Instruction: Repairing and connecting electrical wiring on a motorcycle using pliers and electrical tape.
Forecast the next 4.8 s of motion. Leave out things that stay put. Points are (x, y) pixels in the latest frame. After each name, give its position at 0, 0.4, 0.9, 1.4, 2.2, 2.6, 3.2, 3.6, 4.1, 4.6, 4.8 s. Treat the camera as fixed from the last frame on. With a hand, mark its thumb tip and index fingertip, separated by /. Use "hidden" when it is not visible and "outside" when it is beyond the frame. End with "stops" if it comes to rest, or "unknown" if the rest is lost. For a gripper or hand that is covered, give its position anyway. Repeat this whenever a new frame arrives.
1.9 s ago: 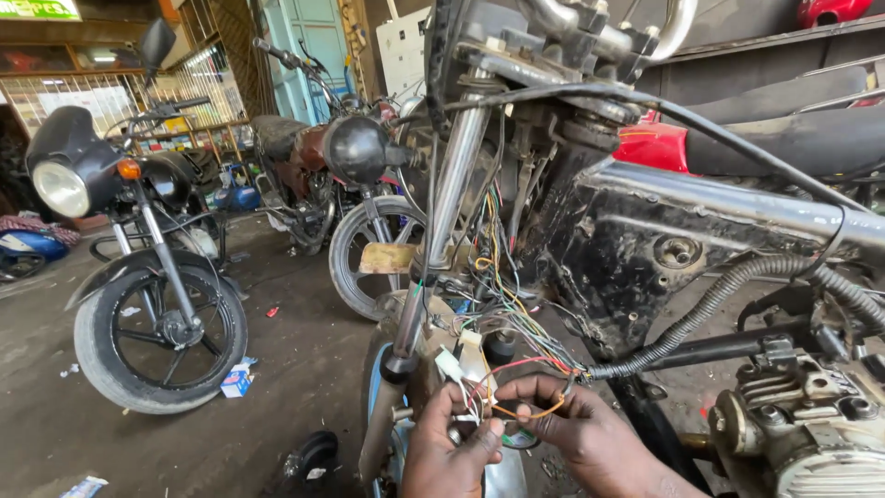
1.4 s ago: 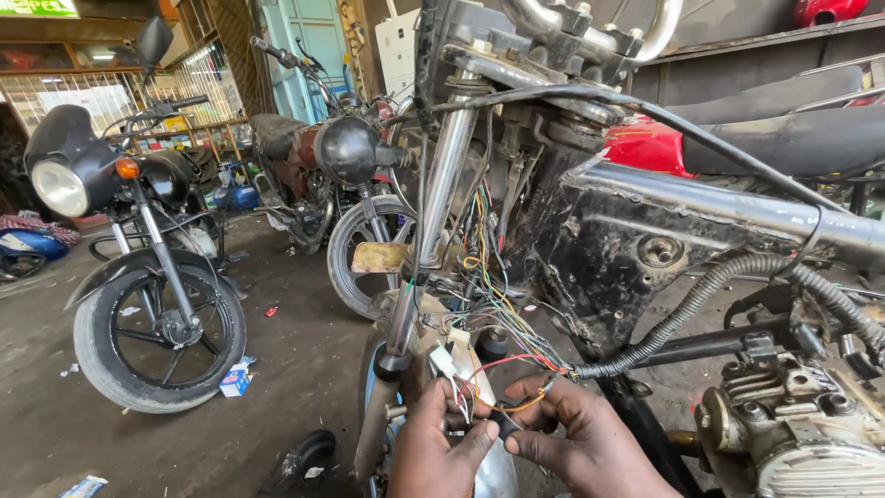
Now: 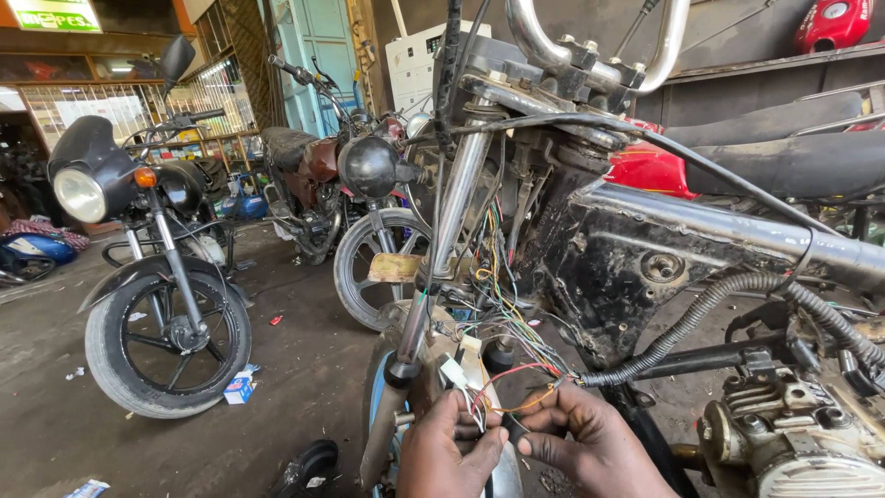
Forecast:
black electrical tape roll with green core: (516, 436) (510, 446) (512, 443) (508, 445) (505, 407) (496, 406) (496, 406) (490, 410) (484, 442) (487, 410) (490, 417)
colored wire bundle with white connector: (472, 398) (481, 396) (471, 400) (457, 402) (453, 399) (456, 401) (442, 402) stops
left hand: (502, 434)/(488, 416) (494, 441)/(470, 390) (489, 427)/(457, 387) (477, 421)/(467, 410) (459, 421)/(455, 411) (471, 415)/(462, 411) (457, 411)/(461, 408) (451, 410)/(456, 408) (471, 400)/(479, 397) (463, 410)/(462, 404) (472, 425)/(461, 408)
right hand: (517, 446)/(517, 419) (511, 460)/(508, 424) (504, 456)/(497, 436) (511, 435)/(512, 422) (481, 424)/(476, 398) (471, 418)/(467, 395) (470, 417)/(482, 400) (472, 439)/(484, 429) (495, 484)/(462, 394) (502, 398)/(490, 393) (510, 412)/(492, 399)

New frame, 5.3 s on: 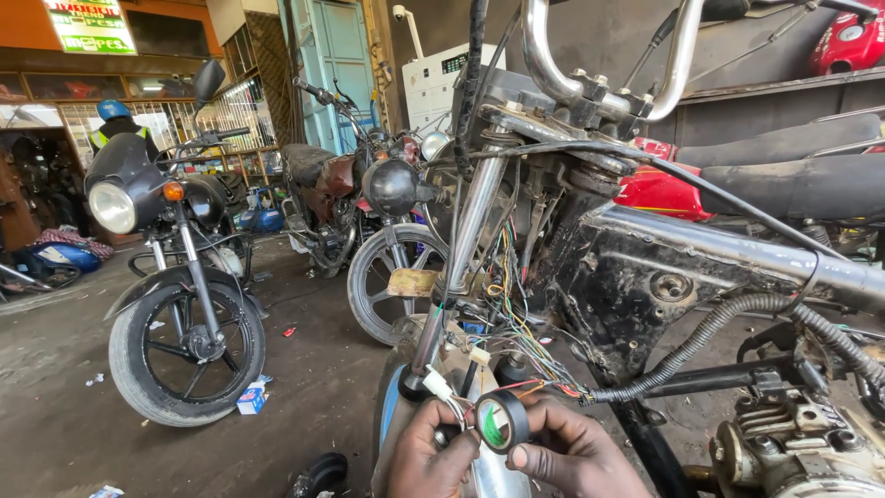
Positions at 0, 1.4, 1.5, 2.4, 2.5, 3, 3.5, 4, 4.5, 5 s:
black electrical tape roll with green core: (501, 421) (509, 413) (514, 417) (508, 423) (503, 426) (506, 430) (515, 438) (532, 448) (545, 465) (496, 468)
colored wire bundle with white connector: (456, 404) (468, 415) (466, 414) (472, 403) (468, 403) (479, 401) (473, 405) (485, 404) (490, 404) (460, 406)
left hand: (482, 430)/(467, 426) (502, 424)/(476, 409) (496, 427)/(467, 427) (487, 426)/(489, 432) (480, 422)/(476, 430) (484, 425)/(471, 425) (488, 426)/(486, 439) (492, 429)/(477, 433) (500, 434)/(490, 439) (483, 432)/(479, 431)
right hand: (515, 455)/(507, 439) (489, 408)/(495, 404) (494, 411)/(497, 410) (498, 424)/(522, 433) (503, 425)/(508, 434) (505, 448)/(506, 454) (512, 456)/(492, 413) (523, 467)/(504, 437) (520, 447)/(521, 445) outside/(484, 444)

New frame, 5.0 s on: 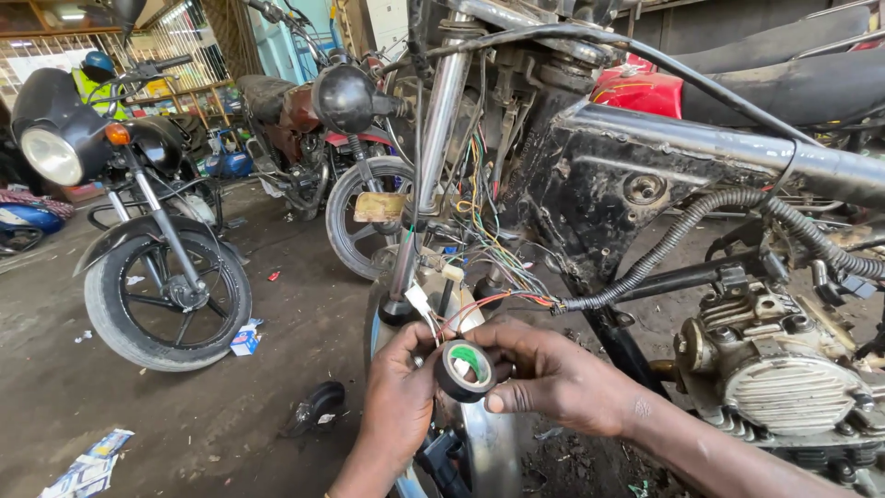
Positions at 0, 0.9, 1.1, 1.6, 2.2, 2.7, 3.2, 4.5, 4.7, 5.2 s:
black electrical tape roll with green core: (466, 371) (444, 336) (447, 334) (468, 323) (488, 329) (483, 344) (488, 333) (463, 327) (452, 314) (464, 336)
colored wire bundle with white connector: (433, 321) (415, 318) (409, 328) (425, 317) (444, 344) (434, 340) (444, 330) (424, 339) (432, 347) (418, 344)
left hand: (456, 343)/(452, 342) (449, 344)/(440, 332) (431, 339)/(419, 335) (439, 314)/(444, 310) (470, 350)/(450, 317) (455, 353)/(447, 321) (457, 346)/(456, 331) (452, 343)/(436, 333) (469, 355)/(448, 344) (451, 346)/(431, 339)
right hand: (487, 405)/(455, 351) (466, 364)/(467, 341) (464, 365)/(467, 340) (477, 362)/(485, 343) (459, 323)/(458, 321) (479, 352)/(478, 322) (473, 338)/(484, 339) (470, 341)/(488, 340) (456, 325)/(465, 326) (472, 351)/(478, 343)

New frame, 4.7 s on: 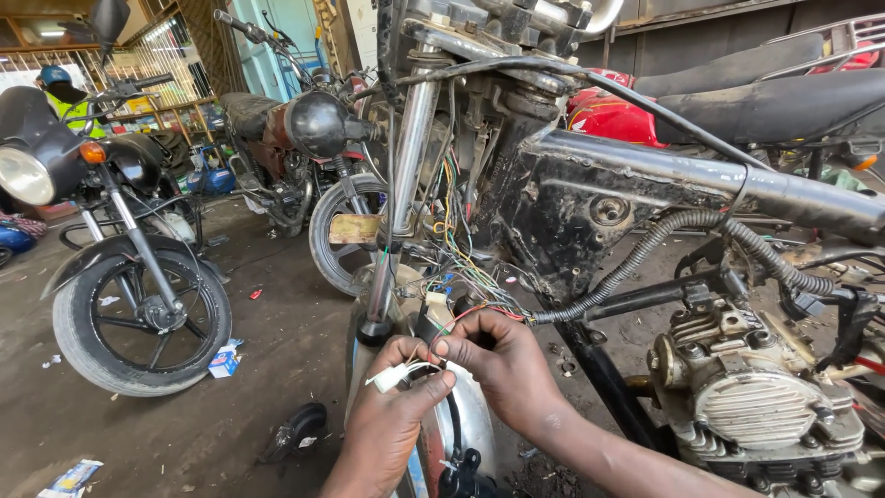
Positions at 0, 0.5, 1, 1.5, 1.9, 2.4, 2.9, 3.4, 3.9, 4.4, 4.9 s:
black electrical tape roll with green core: (434, 333) (446, 354) (463, 368) (467, 383) (437, 386) (426, 376) (443, 350) (440, 345) (467, 372) (476, 372) (479, 374)
colored wire bundle with white connector: (415, 367) (401, 364) (417, 356) (414, 352) (409, 352) (402, 352) (405, 360) (424, 371) (421, 358) (418, 357) (425, 348)
left hand: (451, 374)/(431, 364) (434, 364)/(415, 359) (444, 362)/(447, 350) (442, 359)/(444, 352) (426, 357)/(426, 359) (423, 348)/(439, 351) (426, 356)/(427, 348) (459, 376)/(435, 370) (442, 364)/(438, 357) (447, 369)/(452, 363) (441, 359)/(459, 358)
right hand: (438, 344)/(448, 345) (455, 370)/(460, 362) (448, 379)/(467, 381) (458, 414)/(457, 367) (457, 400)/(432, 368) (442, 383)/(431, 373) (452, 339)/(461, 365) (451, 355)/(450, 354) (461, 381)/(462, 369) (464, 399)/(486, 381) (461, 405)/(486, 374)

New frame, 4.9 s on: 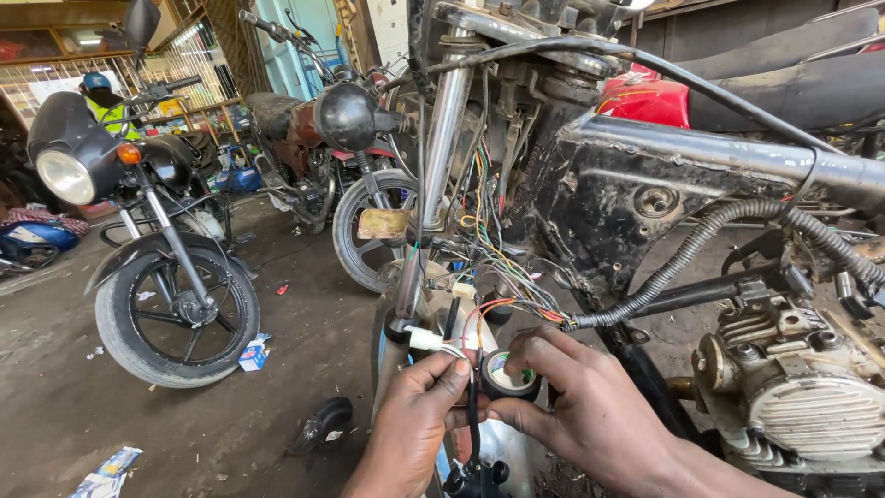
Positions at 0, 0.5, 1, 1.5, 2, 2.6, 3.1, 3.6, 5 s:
black electrical tape roll with green core: (509, 378) (483, 391) (460, 377) (440, 366) (452, 366) (483, 385) (505, 363) (511, 367) (507, 358)
colored wire bundle with white connector: (451, 349) (462, 340) (460, 340) (473, 336) (473, 345) (480, 347) stops
left hand: (468, 360)/(486, 359) (463, 365)/(469, 355) (469, 383)/(465, 361) (442, 373)/(471, 355) (423, 341)/(477, 350) (458, 346)/(481, 361) (482, 372)/(484, 343) (476, 366)/(478, 350) (482, 371)/(478, 350)
right hand: (490, 410)/(516, 378) (499, 423)/(493, 402) (484, 376)/(472, 368) (455, 364)/(493, 370) (481, 364)/(470, 360) (480, 366)/(494, 390) (495, 360)/(512, 388) (495, 373)/(479, 356) (494, 373)/(505, 379)

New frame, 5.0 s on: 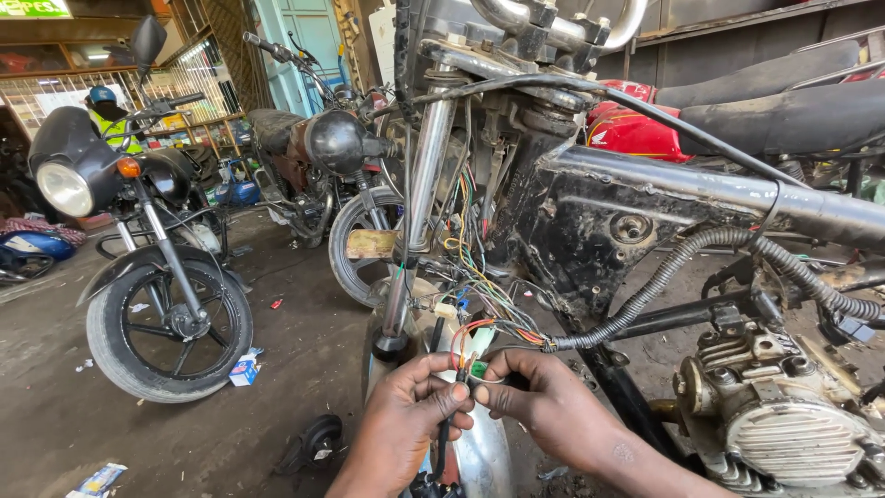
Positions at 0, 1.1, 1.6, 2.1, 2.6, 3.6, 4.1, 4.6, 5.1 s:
black electrical tape roll with green core: (488, 375) (444, 386) (439, 365) (447, 372) (500, 379) (481, 378) (465, 389) (432, 368) (436, 367)
colored wire bundle with white connector: (467, 361) (466, 359) (477, 339) (469, 361) (472, 368) (455, 358) (441, 372) (424, 395) (440, 390)
left hand: (464, 387)/(462, 367) (462, 391)/(463, 379) (459, 404)/(443, 355) (445, 379)/(443, 346) (458, 383)/(451, 339) (452, 372)/(452, 384) (448, 377)/(453, 368) (452, 397)/(433, 364) (454, 386)/(425, 389)
right hand: (474, 389)/(486, 396) (465, 422)/(455, 399) (428, 380)/(453, 366) (475, 399)/(496, 389) (480, 391)/(481, 387) (480, 394)/(479, 397) (468, 415)/(458, 408) (433, 387)/(452, 373) (445, 358)/(474, 380)

